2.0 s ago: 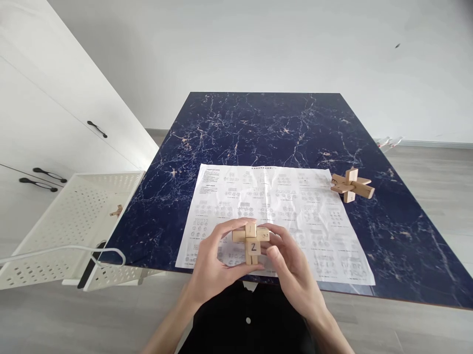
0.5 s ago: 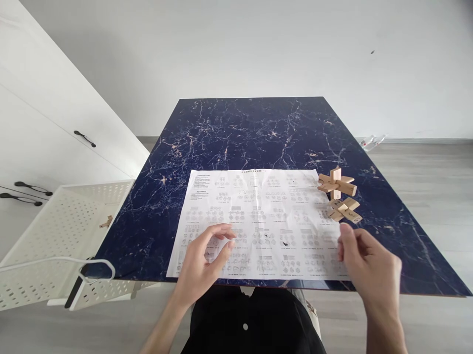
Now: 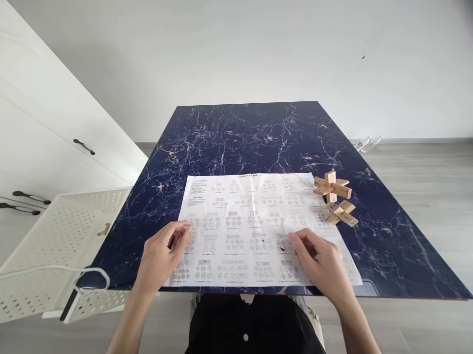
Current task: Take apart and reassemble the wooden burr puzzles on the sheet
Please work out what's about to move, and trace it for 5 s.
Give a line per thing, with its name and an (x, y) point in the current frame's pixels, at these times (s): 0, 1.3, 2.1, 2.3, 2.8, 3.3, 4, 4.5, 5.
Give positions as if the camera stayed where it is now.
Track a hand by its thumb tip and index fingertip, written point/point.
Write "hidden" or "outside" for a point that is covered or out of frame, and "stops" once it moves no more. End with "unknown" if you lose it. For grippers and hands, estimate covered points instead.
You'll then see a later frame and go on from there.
right hand: (290, 234)/(297, 253) (289, 235)/(295, 254) (290, 236)/(295, 254) (290, 235)/(296, 255) (290, 235)/(295, 254) (290, 235)/(296, 255) (290, 235)/(296, 255) (289, 234)/(292, 246) (291, 203)/(314, 181)

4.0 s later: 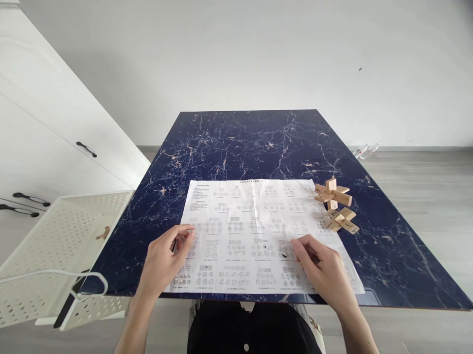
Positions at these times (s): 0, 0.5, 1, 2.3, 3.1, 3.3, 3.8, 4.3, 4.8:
flat wooden piece with closed slot: (332, 191) (332, 191) (332, 191) (236, 256) (242, 254) (241, 254) (242, 255) (238, 247) (233, 250)
flat notched wooden piece: (341, 198) (341, 198) (341, 198) (244, 255) (240, 250) (242, 249) (243, 250) (269, 229) (264, 235)
flat notched wooden piece: (323, 197) (323, 197) (323, 197) (238, 256) (242, 261) (243, 259) (243, 258) (238, 254) (230, 252)
left hand: (194, 236)/(194, 233) (195, 236)/(194, 233) (194, 236)/(194, 233) (232, 262)/(233, 244) (240, 267)/(234, 284) (241, 267)/(231, 284) (241, 267)/(234, 284) (235, 265)/(227, 283) (231, 268)/(216, 292)
right hand: (293, 241)/(299, 261) (292, 240)/(294, 252) (293, 208)/(315, 188) (253, 259)/(254, 275) (256, 255)/(250, 251) (257, 253)/(252, 249) (257, 256)/(253, 250) (286, 242)/(283, 236) (275, 233)/(279, 232)

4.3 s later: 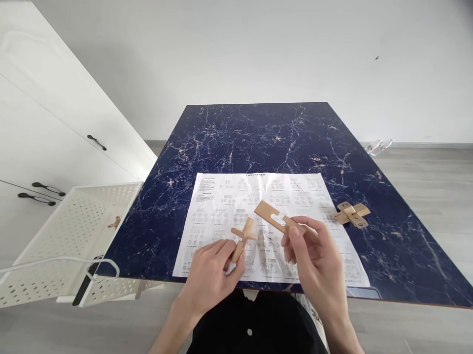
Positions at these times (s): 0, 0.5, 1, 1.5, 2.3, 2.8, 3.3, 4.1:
flat wooden piece with closed slot: (244, 234) (240, 235) (257, 261) (281, 228) (271, 225) (264, 226) (253, 234) (230, 194)
flat notched wooden piece: (275, 217) (269, 225) (266, 223) (266, 223) (266, 223) (252, 231) (241, 232) (223, 193)
flat notched wooden piece: (242, 242) (236, 239) (250, 268) (249, 263) (222, 229) (221, 230) (232, 234) hidden
left hand: (239, 253)/(231, 269) (236, 255)/(221, 277) (247, 283)/(225, 293) (237, 277)/(214, 287) (227, 242)/(209, 260) (227, 246)/(209, 259) (253, 258)/(243, 224) (237, 218)/(234, 182)
right hand: (291, 232)/(288, 227) (280, 224)/(283, 223) (249, 265)/(247, 262) (283, 232)/(275, 236) (268, 223)/(275, 243) (262, 228)/(263, 223) (265, 240)/(257, 224) (274, 244)/(267, 237)

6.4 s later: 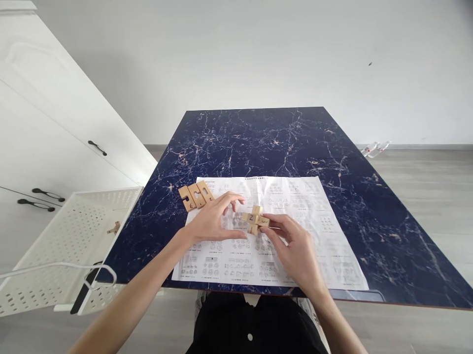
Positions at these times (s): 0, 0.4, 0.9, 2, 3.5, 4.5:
pale chunky wooden burr puzzle: (255, 220) (243, 220) (240, 231) (243, 224) (251, 220) (232, 208)
left hand: (249, 238)/(246, 205) (249, 246)/(252, 213) (240, 247)/(246, 235) (251, 249)/(257, 214) (254, 235)/(253, 241) (223, 206)/(218, 197)
right hand: (263, 226)/(262, 219) (255, 229)/(252, 223) (253, 236)/(245, 230) (253, 231)/(248, 224) (264, 213)/(266, 224) (242, 203)/(236, 199)

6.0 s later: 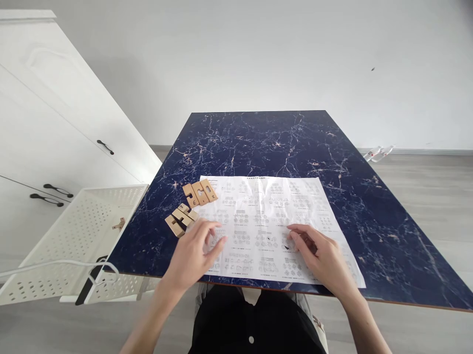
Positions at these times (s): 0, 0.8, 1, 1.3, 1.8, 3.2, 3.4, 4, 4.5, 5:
flat wooden piece with closed slot: (208, 191) (208, 191) (208, 191) (208, 191) (208, 191) (208, 191) (208, 191) (214, 189) (225, 186) (260, 226)
flat notched wooden piece: (200, 193) (200, 193) (200, 193) (200, 193) (200, 193) (200, 193) (200, 193) (206, 189) (217, 185) (253, 216)
flat notched wooden piece: (191, 196) (191, 196) (191, 196) (191, 196) (191, 196) (191, 196) (191, 196) hidden hidden (241, 210)
left hand: (223, 237)/(220, 230) (231, 240)/(227, 248) (231, 240)/(227, 248) (230, 239)/(227, 248) (230, 239)/(227, 247) (228, 239)/(226, 247) (215, 223)/(213, 220) (220, 200)/(206, 178) (240, 205)/(227, 180) (253, 234)/(255, 204)

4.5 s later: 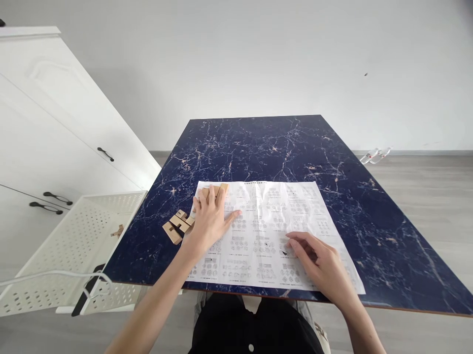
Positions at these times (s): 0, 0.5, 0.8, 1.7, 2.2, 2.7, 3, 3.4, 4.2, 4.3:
flat wooden piece with closed slot: (223, 192) (259, 232) (258, 232) (267, 251) (271, 230) (257, 222) (256, 221) (252, 220) (242, 227) (243, 229)
flat notched wooden piece: (215, 192) (250, 223) (241, 227) (241, 227) (241, 227) (241, 227) (241, 227) (241, 227) hidden hidden
flat notched wooden piece: hidden (239, 216) (234, 221) (230, 221) (239, 225) (243, 228) stops
left hand: (238, 211)/(225, 186) (252, 241)/(252, 210) (230, 229)/(227, 215) (224, 228)/(227, 228) (223, 231)/(231, 228) (231, 233)/(235, 237) (230, 231)/(234, 239) (230, 230)/(233, 240) (239, 235)/(243, 241) (243, 239)/(246, 241)
right hand: (290, 243)/(286, 240) (291, 243)/(287, 240) (282, 239)/(278, 233) (271, 254)/(275, 250) (277, 237)/(274, 243) (261, 236)/(255, 218) (263, 241)/(258, 215) (259, 245)/(256, 217) (255, 248)/(250, 219) (257, 247)/(253, 219)

